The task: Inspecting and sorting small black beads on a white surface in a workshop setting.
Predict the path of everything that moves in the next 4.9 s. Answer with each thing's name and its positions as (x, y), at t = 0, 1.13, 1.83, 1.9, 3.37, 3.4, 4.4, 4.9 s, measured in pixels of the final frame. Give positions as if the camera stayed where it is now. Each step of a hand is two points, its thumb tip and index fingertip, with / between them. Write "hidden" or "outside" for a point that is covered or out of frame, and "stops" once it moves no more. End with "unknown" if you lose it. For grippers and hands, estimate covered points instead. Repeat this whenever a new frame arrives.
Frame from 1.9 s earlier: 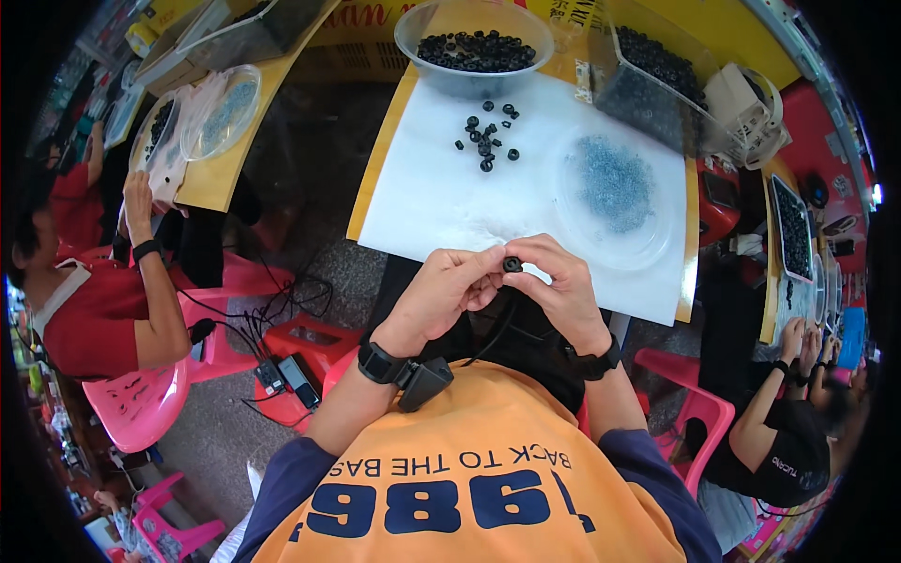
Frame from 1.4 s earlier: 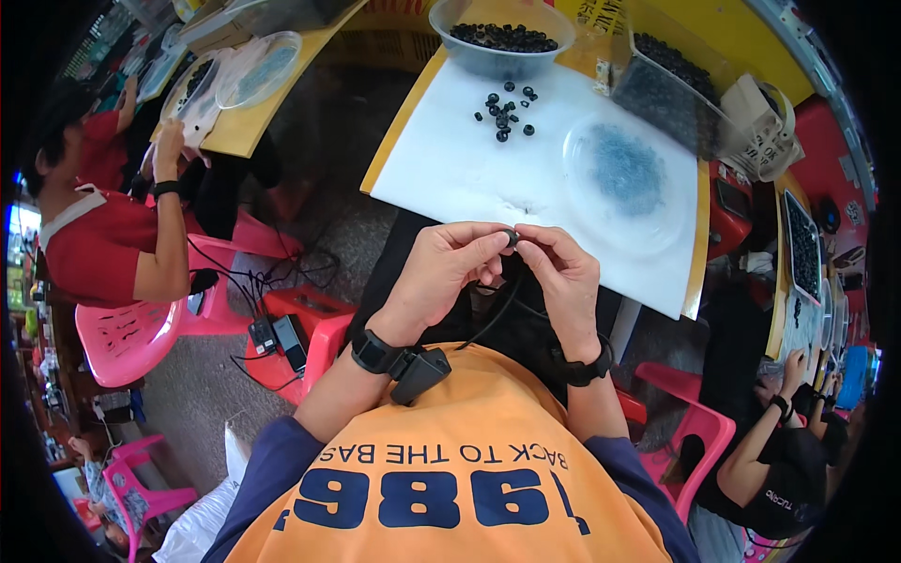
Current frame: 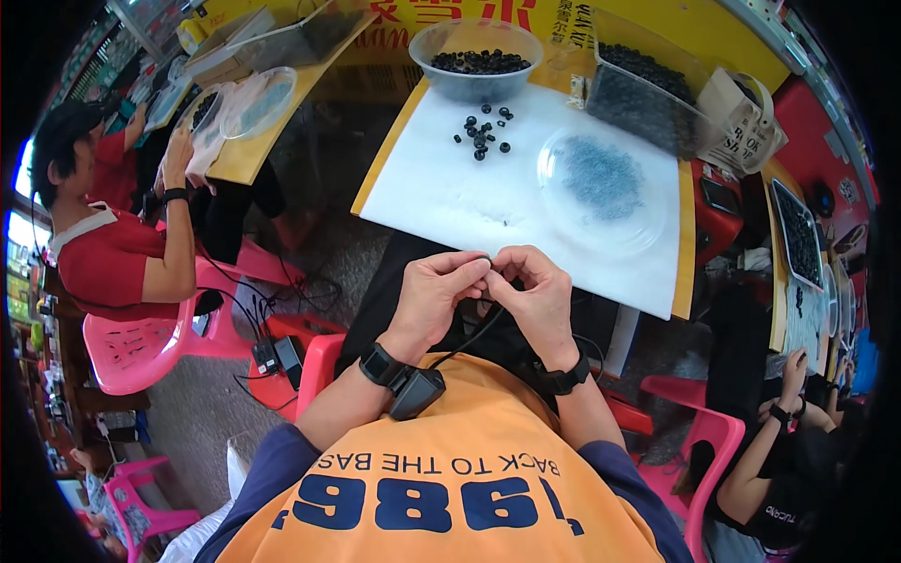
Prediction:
right hand: (493, 275)/(496, 267) (496, 283)/(494, 275) (493, 275)/(495, 265) (493, 271)/(495, 261) (501, 254)/(500, 284) (502, 254)/(501, 284) (520, 244)/(504, 276) (512, 246)/(504, 274)

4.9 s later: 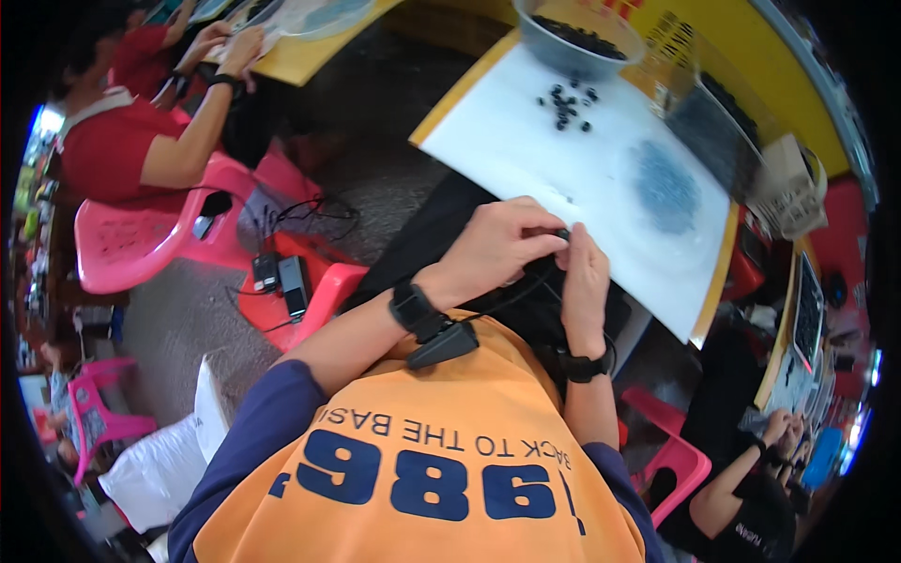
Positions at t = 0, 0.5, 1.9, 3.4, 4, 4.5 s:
black plastic bead: (563, 235) (572, 230) (565, 231) (565, 239) (554, 245) (553, 262)
left hand: (556, 242)/(559, 233) (569, 236)/(572, 227) (558, 223)/(548, 243) (557, 228)/(548, 250) (558, 236)/(543, 258) (548, 255)/(554, 273)
right hand: (578, 225)/(560, 250) (596, 223)/(573, 253) (602, 222)/(568, 250) (586, 227)/(562, 258) (558, 243)/(553, 265) (547, 279)/(539, 235)

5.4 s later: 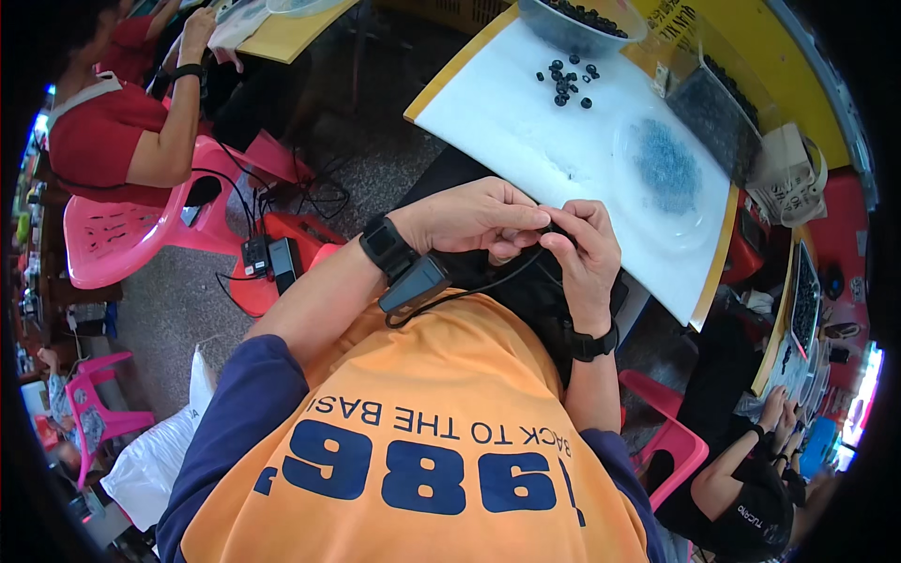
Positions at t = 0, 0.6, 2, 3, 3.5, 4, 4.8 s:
black plastic bead: (549, 227) (553, 235) (547, 163) (549, 161) (550, 160) (550, 199) hidden
left hand: (545, 210)/(539, 240) (550, 214)/(544, 244) (548, 164)/(548, 162) (530, 193)/(533, 189) (549, 162)/(544, 161) (541, 187)/(531, 215) (482, 161)/(507, 192)
right hand: (537, 235)/(550, 208) (533, 260)/(556, 219) (572, 216)/(576, 190) (520, 101)/(511, 78) (580, 98)/(560, 88) (537, 215)/(545, 182) (743, 89)/(734, 84)

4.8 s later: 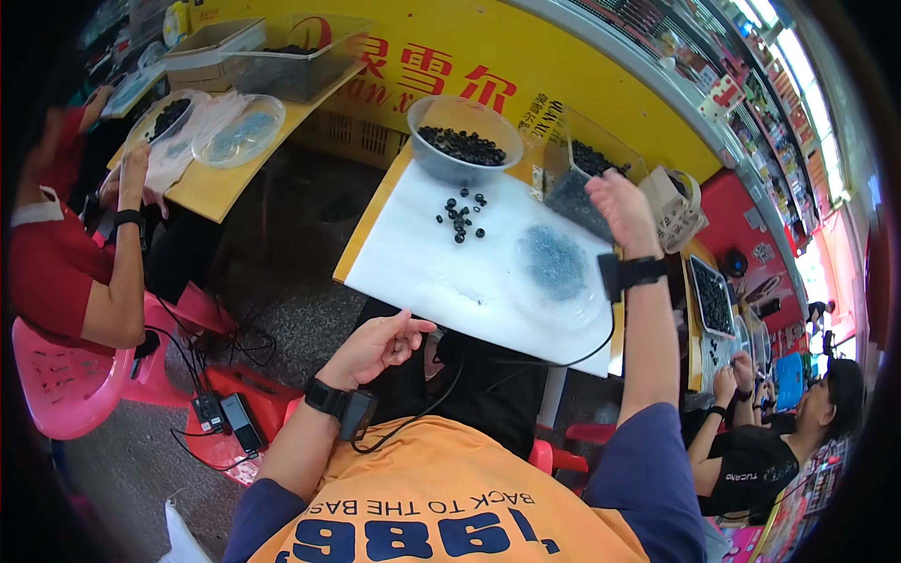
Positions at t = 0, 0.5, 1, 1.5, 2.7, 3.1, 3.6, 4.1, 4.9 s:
black plastic bead: (480, 232) (481, 233) (423, 334) (417, 336) stops
left hand: (404, 310)/(429, 330) (407, 320)/(422, 325) (407, 327)/(415, 320) (405, 328)/(415, 324) (403, 328)/(412, 325) (402, 329)/(412, 325) (397, 327)/(407, 324) (400, 327)/(410, 323) (404, 329)/(414, 323)
right hand: (605, 175)/(596, 172) (482, 240)/(482, 231) (425, 341)/(421, 321) (552, 301)/(549, 293) (546, 294)/(543, 285) (553, 289)/(548, 285) (542, 298)/(540, 286) (536, 296)/(533, 287) (545, 293)/(541, 284)

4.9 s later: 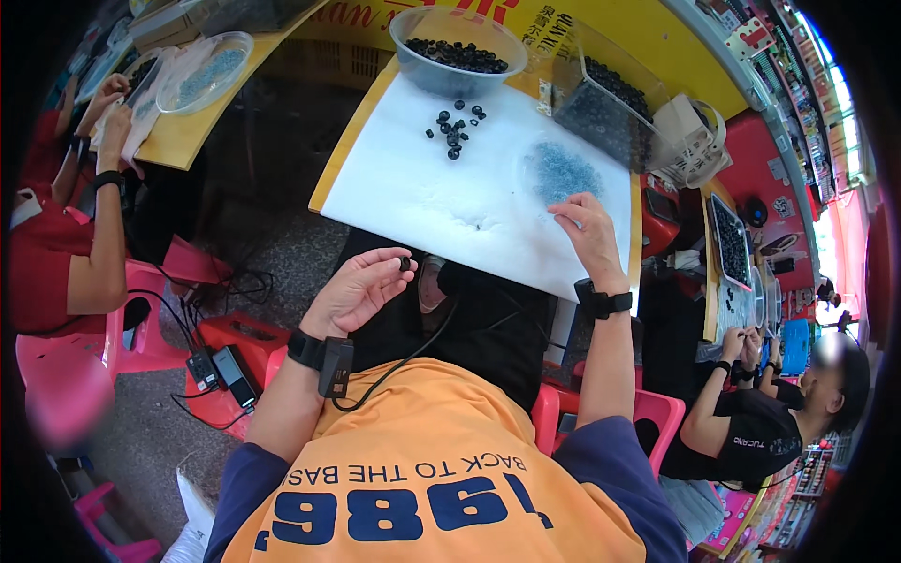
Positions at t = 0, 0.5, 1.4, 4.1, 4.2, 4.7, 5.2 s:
black plastic bead: (404, 263) (406, 262) (410, 258) (398, 239) (398, 240) (400, 242) (407, 253)
tiny translucent blue ring: hidden hidden (469, 227) (405, 242) (404, 243) (403, 246) hidden
right hand: (559, 220)/(555, 210) (546, 222)/(541, 215) (483, 230)/(471, 219) (413, 245)/(412, 235) (412, 244)/(412, 234) (408, 252)/(409, 246) (411, 265)/(403, 242)

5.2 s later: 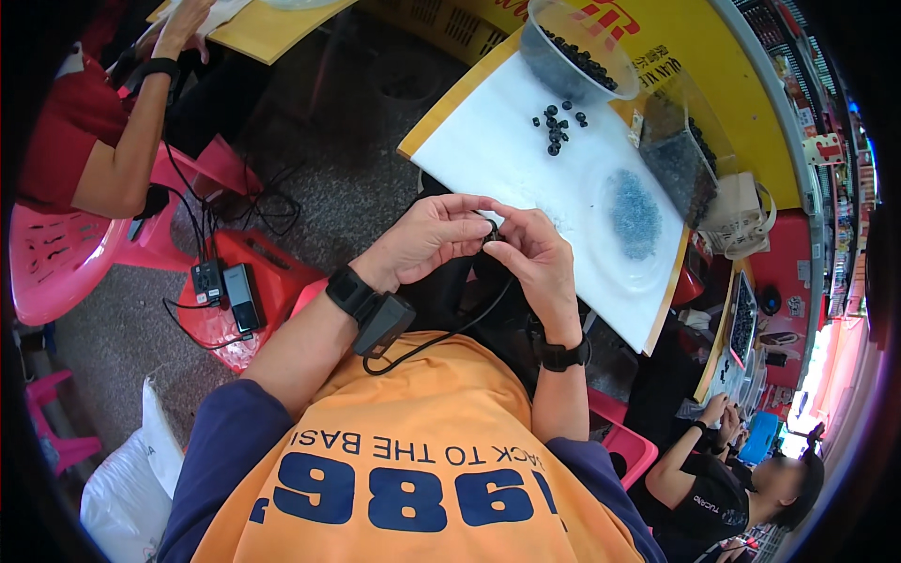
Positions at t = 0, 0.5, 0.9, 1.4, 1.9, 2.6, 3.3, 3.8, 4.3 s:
black plastic bead: (491, 229) (496, 246) (501, 248) (496, 252) (512, 259) (519, 267) (538, 249) (537, 245) (554, 240)
left hand: (480, 221)/(495, 207) (484, 233)/(493, 247) (485, 237)/(500, 252) (486, 242)/(492, 260) (538, 313)/(560, 235) (548, 307)/(549, 262) (526, 232)/(529, 234) (527, 235)/(529, 238) (549, 221)/(552, 240)
right hand: (493, 244)/(493, 218) (490, 260)/(490, 228) (491, 261)/(495, 232) (491, 265)/(487, 236) (505, 276)/(510, 246) (515, 283)/(522, 254) (532, 261)/(535, 238) (525, 257)/(538, 230) (539, 257)/(554, 222)

